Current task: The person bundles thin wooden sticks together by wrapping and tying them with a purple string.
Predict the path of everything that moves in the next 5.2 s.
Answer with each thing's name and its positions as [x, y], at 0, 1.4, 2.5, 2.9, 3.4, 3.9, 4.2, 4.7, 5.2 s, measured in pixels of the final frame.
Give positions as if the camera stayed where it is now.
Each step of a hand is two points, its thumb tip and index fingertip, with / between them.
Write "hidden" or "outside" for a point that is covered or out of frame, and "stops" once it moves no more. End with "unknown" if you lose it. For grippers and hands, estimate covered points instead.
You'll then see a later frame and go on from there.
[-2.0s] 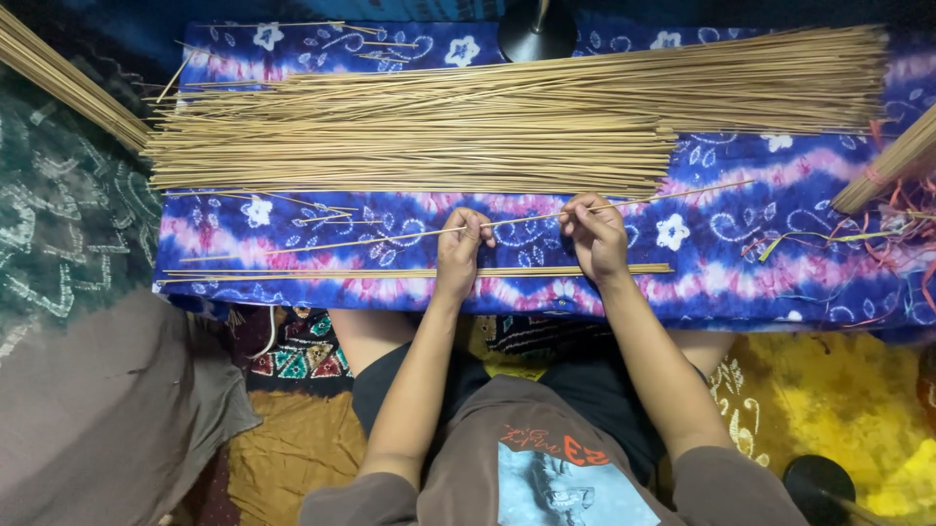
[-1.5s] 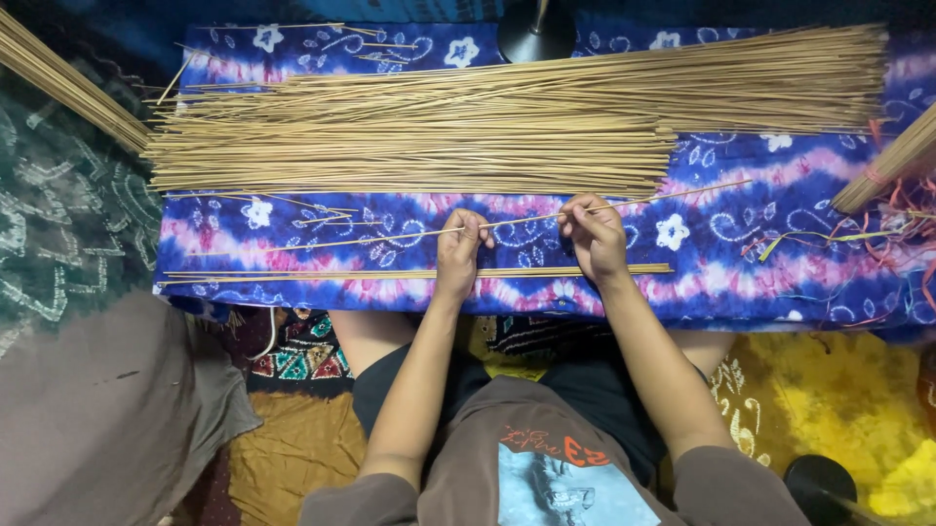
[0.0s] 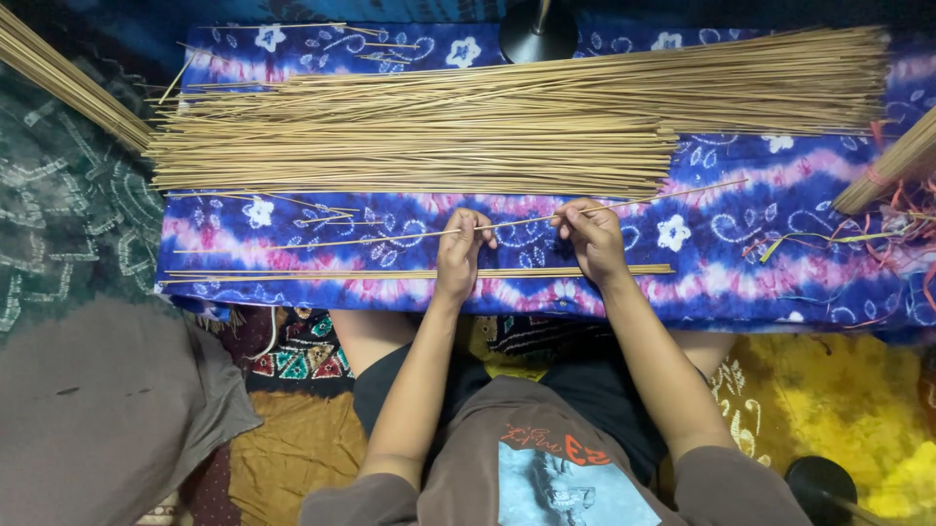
left hand: [466, 215]/[478, 227] [487, 220]/[489, 223] [473, 214]/[472, 215] [456, 212]/[457, 214] [456, 214]/[458, 215] stops
right hand: [571, 210]/[560, 209] [571, 206]/[559, 207] [578, 202]/[569, 202] [582, 197]/[581, 198] [574, 204]/[570, 201] [570, 210]/[571, 203] [569, 212]/[570, 203] [570, 210]/[573, 203] [571, 210]/[578, 204]

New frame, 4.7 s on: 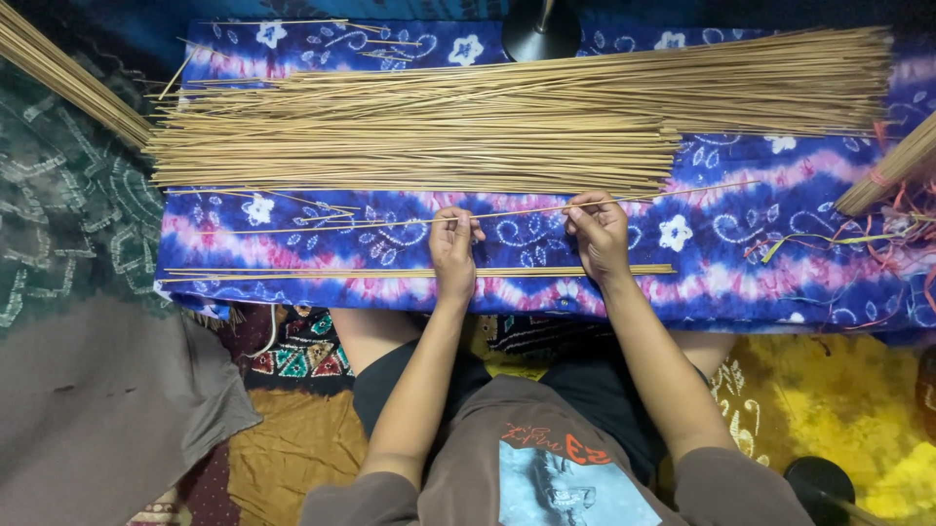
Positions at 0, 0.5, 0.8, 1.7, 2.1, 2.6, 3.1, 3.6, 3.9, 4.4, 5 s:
right hand: [572, 209]/[576, 201] [574, 208]/[581, 202] [573, 209]/[579, 205] [580, 202]/[580, 206] [574, 210]/[576, 206] [575, 209]/[576, 205] [568, 210]/[575, 208] [572, 207]/[577, 210] [575, 211]/[578, 209] [570, 210]/[582, 214] [569, 216]/[584, 219]

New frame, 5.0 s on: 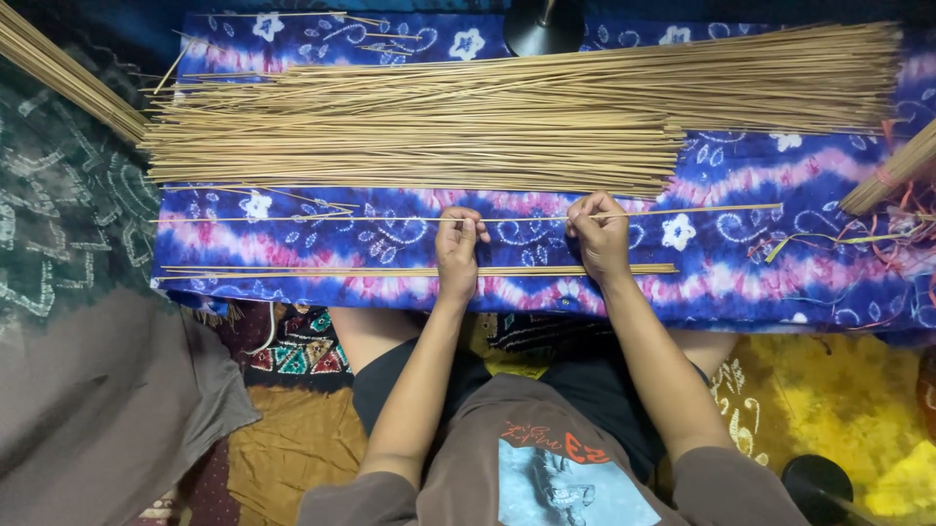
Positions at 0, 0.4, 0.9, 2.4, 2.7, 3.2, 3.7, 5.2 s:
long thin wooden stick: [464, 219] [461, 220] [463, 224] [448, 208] [450, 205] [448, 208] [446, 212] [441, 206]
left hand: [469, 216]/[476, 217] [465, 216]/[474, 216] [475, 220]/[481, 222] [545, 214]/[544, 212] [545, 211]/[545, 211] [543, 214]/[543, 216] [542, 217]/[541, 217] [509, 225]/[496, 204]
right hand: [569, 213]/[584, 216] [572, 214]/[581, 213] [576, 202]/[588, 221] [593, 207]/[581, 204] stops

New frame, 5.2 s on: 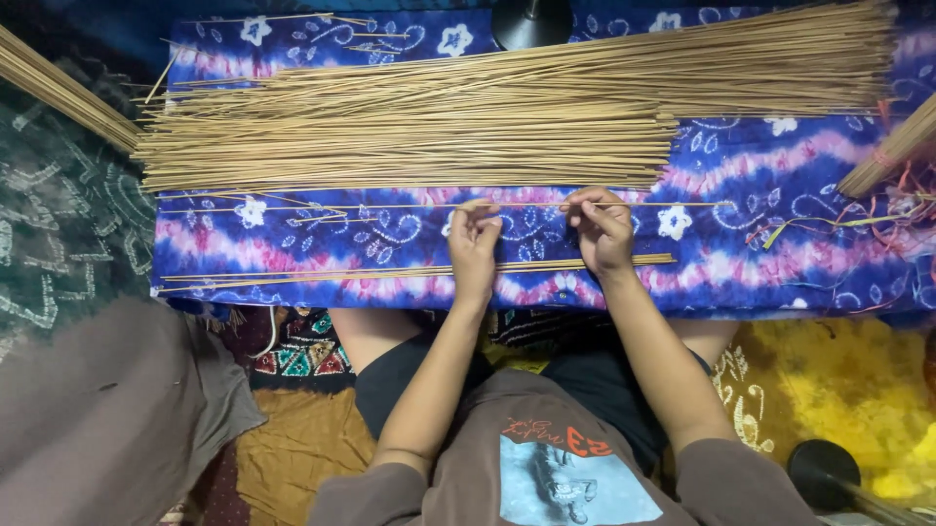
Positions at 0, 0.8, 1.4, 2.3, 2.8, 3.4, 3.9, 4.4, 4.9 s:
long thin wooden stick: [433, 206] [418, 220] [420, 221] [423, 213] [414, 217] [419, 201] [412, 208] [414, 193] [409, 195]
left hand: [501, 222]/[487, 201] [535, 211]/[536, 213] [508, 196]/[529, 214] [540, 209]/[541, 207] [520, 191]/[533, 214] [534, 202]/[541, 203] [535, 200]/[544, 201] [518, 196]/[537, 197] [509, 192]/[535, 195]
right hand: [586, 202]/[574, 199] [579, 206]/[566, 205] [563, 211]/[555, 211] [569, 207]/[559, 207] [557, 214]/[550, 215] [565, 206]/[557, 205] [565, 206]/[557, 205] [562, 207]/[553, 204] [561, 206]/[550, 200]

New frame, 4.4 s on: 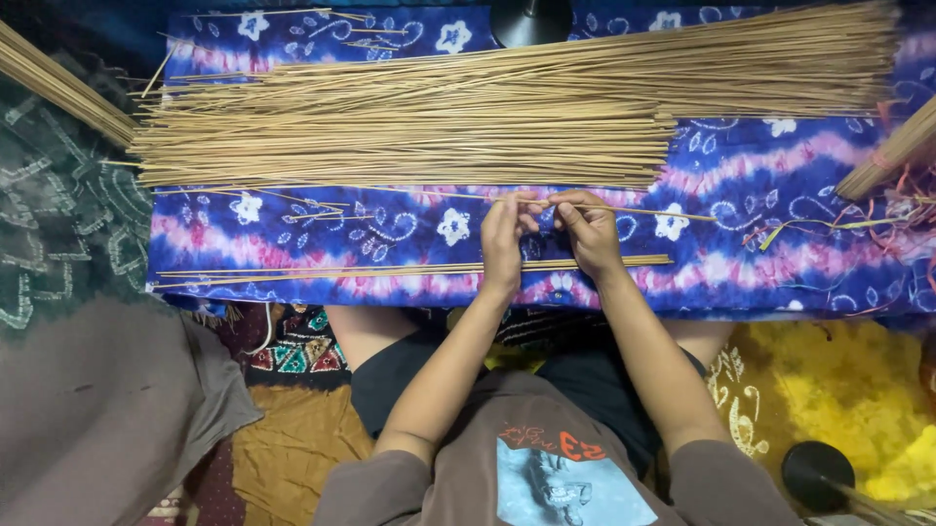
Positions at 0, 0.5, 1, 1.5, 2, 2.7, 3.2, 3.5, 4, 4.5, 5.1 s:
long thin wooden stick: [411, 191] [407, 194] [405, 202] [390, 217] [401, 214] [397, 211] [404, 208] [391, 209] [366, 225] [381, 198] [391, 188]
left hand: [516, 196]/[535, 197] [507, 192]/[533, 195] [532, 205]/[535, 205] [542, 205]/[545, 202] [516, 193]/[539, 207] [501, 192]/[527, 213] [530, 216]/[530, 200] [532, 213]/[537, 204] stops

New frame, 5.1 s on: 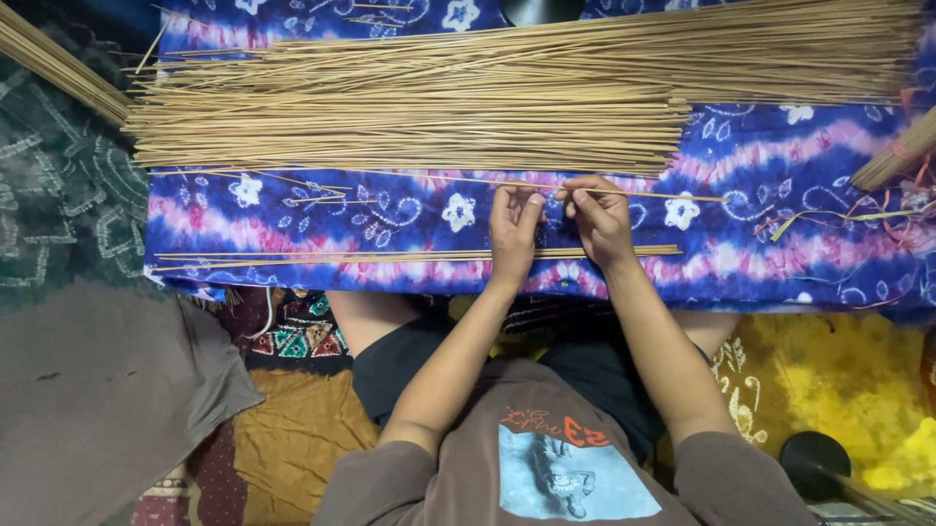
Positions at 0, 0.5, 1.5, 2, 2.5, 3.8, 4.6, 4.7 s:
long thin wooden stick: [390, 174] [393, 169] [422, 200] [432, 201] stops
left hand: [538, 197]/[532, 191] [547, 194]/[531, 188] [498, 201]/[494, 213] [504, 205]/[499, 218] stops
right hand: [577, 192]/[566, 182] [574, 192]/[563, 183] [545, 216]/[541, 199] [546, 220]/[540, 210] [543, 221]/[547, 216] [544, 219]/[556, 218] stops

